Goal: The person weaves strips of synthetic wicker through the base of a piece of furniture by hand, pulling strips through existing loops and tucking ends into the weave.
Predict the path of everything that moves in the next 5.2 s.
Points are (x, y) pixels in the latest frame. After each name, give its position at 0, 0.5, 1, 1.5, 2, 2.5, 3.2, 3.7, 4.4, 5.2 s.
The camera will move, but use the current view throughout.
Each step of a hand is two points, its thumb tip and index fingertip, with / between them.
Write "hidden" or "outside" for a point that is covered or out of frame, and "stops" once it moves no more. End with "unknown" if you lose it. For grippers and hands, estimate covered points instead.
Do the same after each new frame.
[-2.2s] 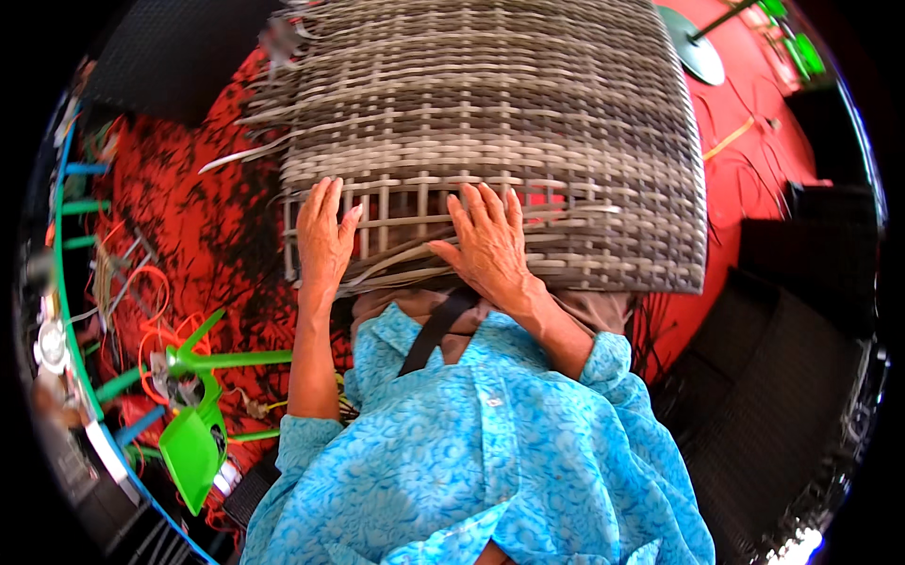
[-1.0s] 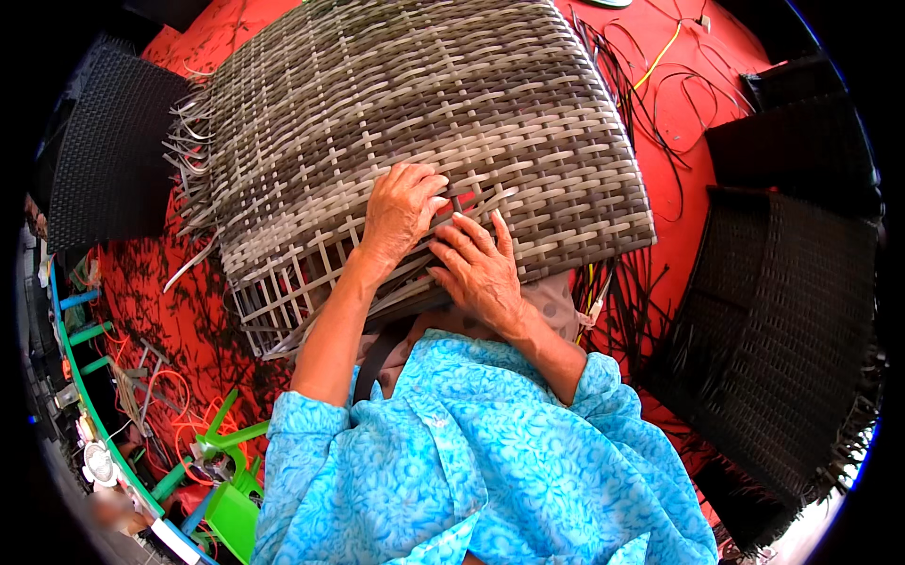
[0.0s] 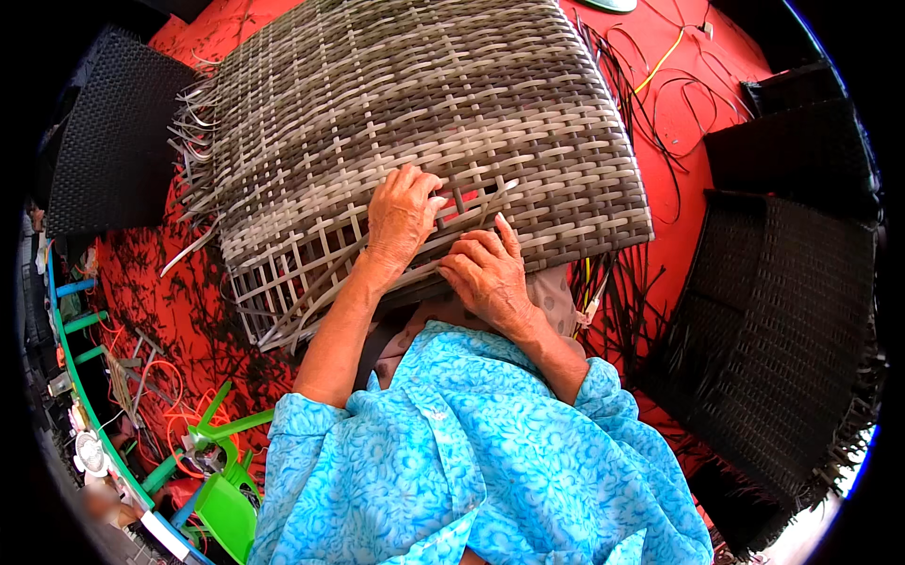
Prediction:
grey-brown wicker strip: hidden (426, 231) (433, 226) (428, 217) (381, 236) (250, 281) (496, 235) (470, 367) (532, 288) (520, 268)
left hand: (442, 198)/(436, 183) (409, 213)/(403, 204) (420, 216)/(403, 213) (410, 189)/(398, 199) (355, 225)/(347, 220) (131, 309)/(128, 276) (489, 344)/(512, 329) (443, 270)/(457, 230) (462, 244)/(465, 235) (410, 219)/(410, 212)
right hand: (445, 267)/(447, 259) (446, 267)/(450, 261) (474, 282)/(472, 270) (518, 191)/(518, 184) (517, 168)/(529, 163) (465, 144)/(450, 144) (609, 104)/(592, 102) (661, 97)/(642, 105) (590, 145)/(587, 138) (452, 194)/(459, 190)

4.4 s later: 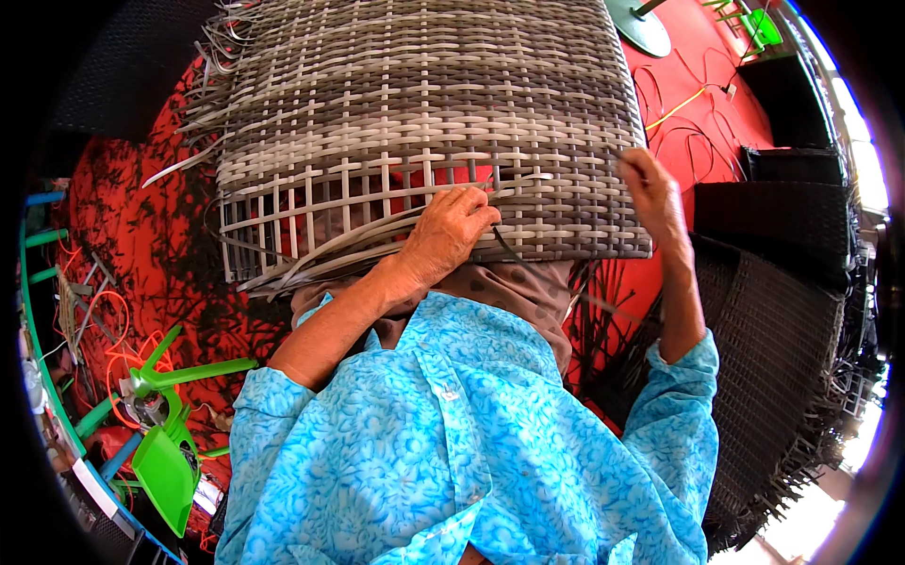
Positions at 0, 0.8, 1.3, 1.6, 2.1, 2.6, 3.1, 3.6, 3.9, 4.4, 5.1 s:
grey-brown wicker strip: (544, 275) (533, 256) (532, 253) (532, 250) (553, 240) (596, 214) (590, 139) (517, 143) (550, 132) (545, 116) (546, 111)
left hand: (488, 220)/(493, 212) (437, 185)/(437, 178) (440, 178)/(442, 175) (438, 183)/(440, 177) (440, 179)/(439, 182) (443, 177)/(439, 183) (432, 165)/(431, 171) (406, 169)/(408, 175) (396, 169)/(398, 175) (396, 178)/(401, 178) (401, 181)/(406, 180)
right hand: (622, 163)/(621, 157) (483, 172)/(488, 170) (474, 170)/(477, 170) (467, 169)/(471, 168) (513, 190)/(523, 175) (653, 244)/(657, 243) (762, 179)/(778, 174) (430, 169)/(415, 158) (425, 171)/(420, 160) (421, 175)/(432, 174) (420, 176)/(427, 173)

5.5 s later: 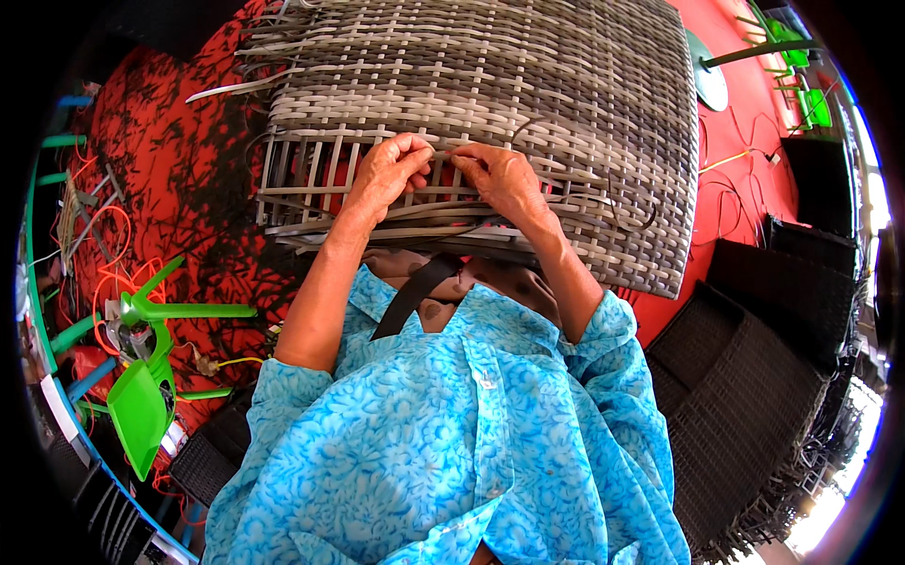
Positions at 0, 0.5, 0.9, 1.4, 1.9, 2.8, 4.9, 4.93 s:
grey-brown wicker strip: (605, 177) (614, 173) (588, 172) (565, 212) (561, 224) (535, 220) (515, 193) (515, 193)
left hand: (429, 144)/(433, 152) (433, 164)/(434, 156) (405, 137)/(406, 143) (398, 162)/(390, 161) (396, 158)/(394, 165) (394, 158)/(396, 154) (352, 157)/(366, 150) (353, 156)/(365, 152)
right hand: (459, 157)/(459, 157) (458, 155)/(472, 163) (440, 152)/(442, 132) (420, 152)/(432, 154) (417, 151)/(431, 159) (412, 151)/(422, 152) (379, 147)/(389, 149) (379, 147)/(390, 149)

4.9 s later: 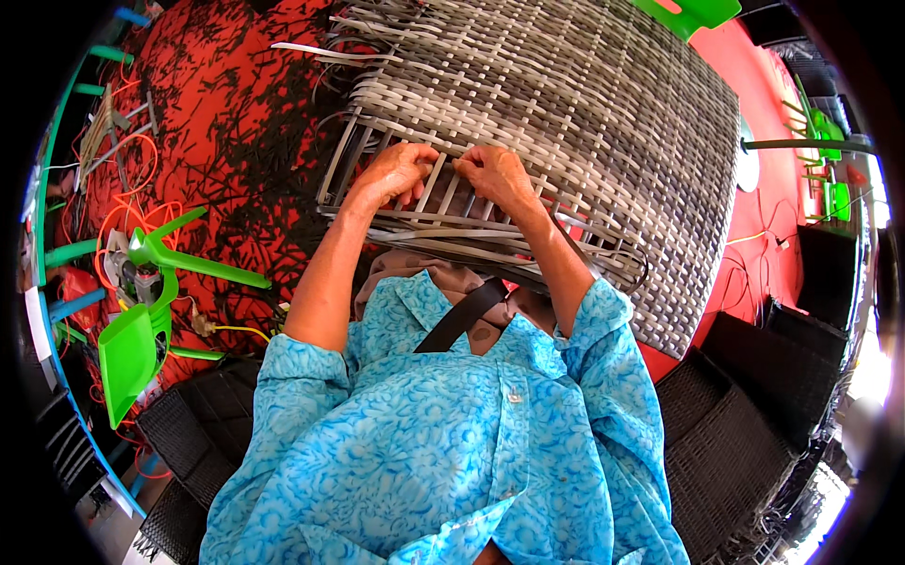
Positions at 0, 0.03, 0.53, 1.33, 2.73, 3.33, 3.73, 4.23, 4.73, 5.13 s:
grey-brown wicker strip: (568, 237) (569, 237) (475, 169) (471, 170) (505, 199) (481, 182) (484, 187) (396, 142) (459, 170) (476, 176)
left hand: (427, 162)/(439, 158) (428, 162)/(437, 160) (410, 136)/(412, 144) (395, 136)/(399, 146) (398, 143)/(402, 152) (359, 124)/(364, 129) (365, 140)/(369, 133) (324, 106)/(325, 109) (317, 112)/(320, 117) (321, 104)/(318, 105)
right hand: (456, 160)/(462, 164) (456, 160)/(462, 165) (501, 135)/(495, 132) (509, 141)/(500, 136) (416, 147)/(419, 152) (390, 137)/(393, 147) (390, 141)/(394, 150) (394, 170)/(397, 154) (518, 275)/(521, 257) (630, 284)/(616, 270)

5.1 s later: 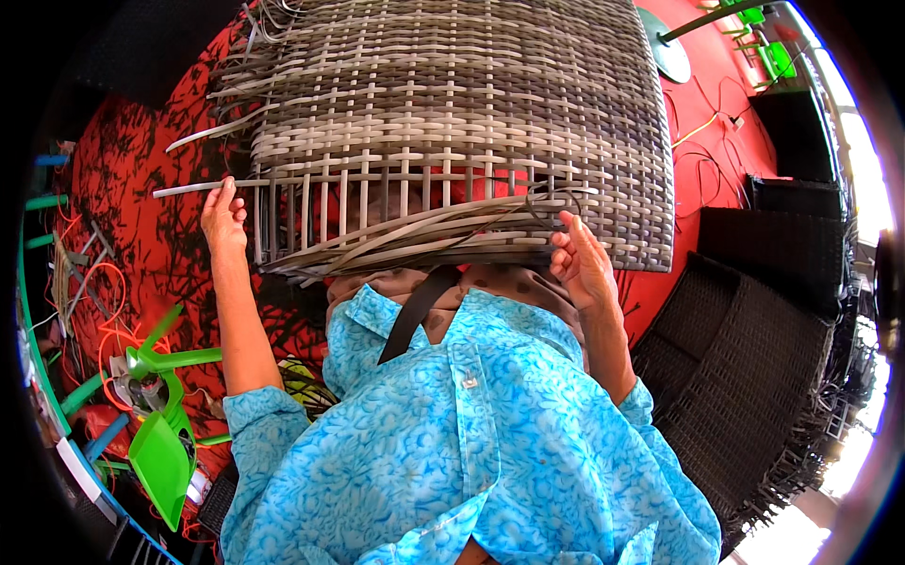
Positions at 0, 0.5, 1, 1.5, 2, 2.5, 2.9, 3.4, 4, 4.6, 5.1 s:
grey-brown wicker strip: (396, 177) (376, 179) (326, 189) (302, 190) (347, 185) (374, 182) (352, 184) (335, 184) (298, 187) (298, 186) (319, 181)
left hand: (230, 175)/(228, 177) (177, 187)/(180, 187) (118, 209)/(122, 209) (105, 222)/(110, 222) (452, 179)/(455, 169) (469, 170)/(480, 166) (431, 194)/(445, 179) (410, 181)/(418, 164) (368, 196)/(371, 187) (244, 194)/(241, 202) (221, 171)/(219, 176)
right hand: (578, 217)/(561, 210) (553, 170)/(540, 178) (521, 192)/(522, 185) (517, 180)/(514, 173) (507, 179)/(509, 173) (511, 182)/(512, 176) (510, 213)/(515, 189) (495, 218)/(514, 184) (509, 224)/(520, 193) (516, 224)/(523, 194) (505, 225)/(517, 197)

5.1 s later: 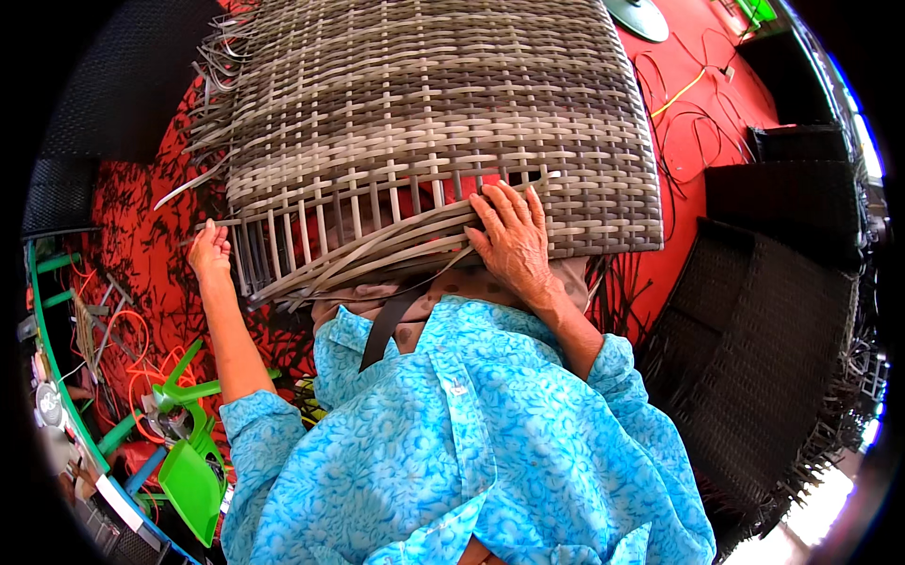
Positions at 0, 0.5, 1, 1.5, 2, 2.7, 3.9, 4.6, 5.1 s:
grey-brown wicker strip: hidden hidden hidden hidden hidden (451, 204) (452, 203) (246, 239) (538, 236)
left hand: (210, 214)/(210, 219) (214, 210)/(214, 211) (213, 220)/(212, 222) (360, 217)/(359, 194) (356, 217)/(340, 195) (439, 199)/(437, 192) (434, 162)/(444, 153) (144, 233)/(150, 194) (514, 304)/(538, 288)
right hand: (472, 225)/(478, 194) (478, 216)/(491, 181) (482, 197)/(488, 173) (484, 200)/(490, 173) (488, 199)/(491, 172) (488, 215)/(488, 203) (499, 231)/(500, 215) (502, 218)/(500, 196) (592, 187)/(566, 171)

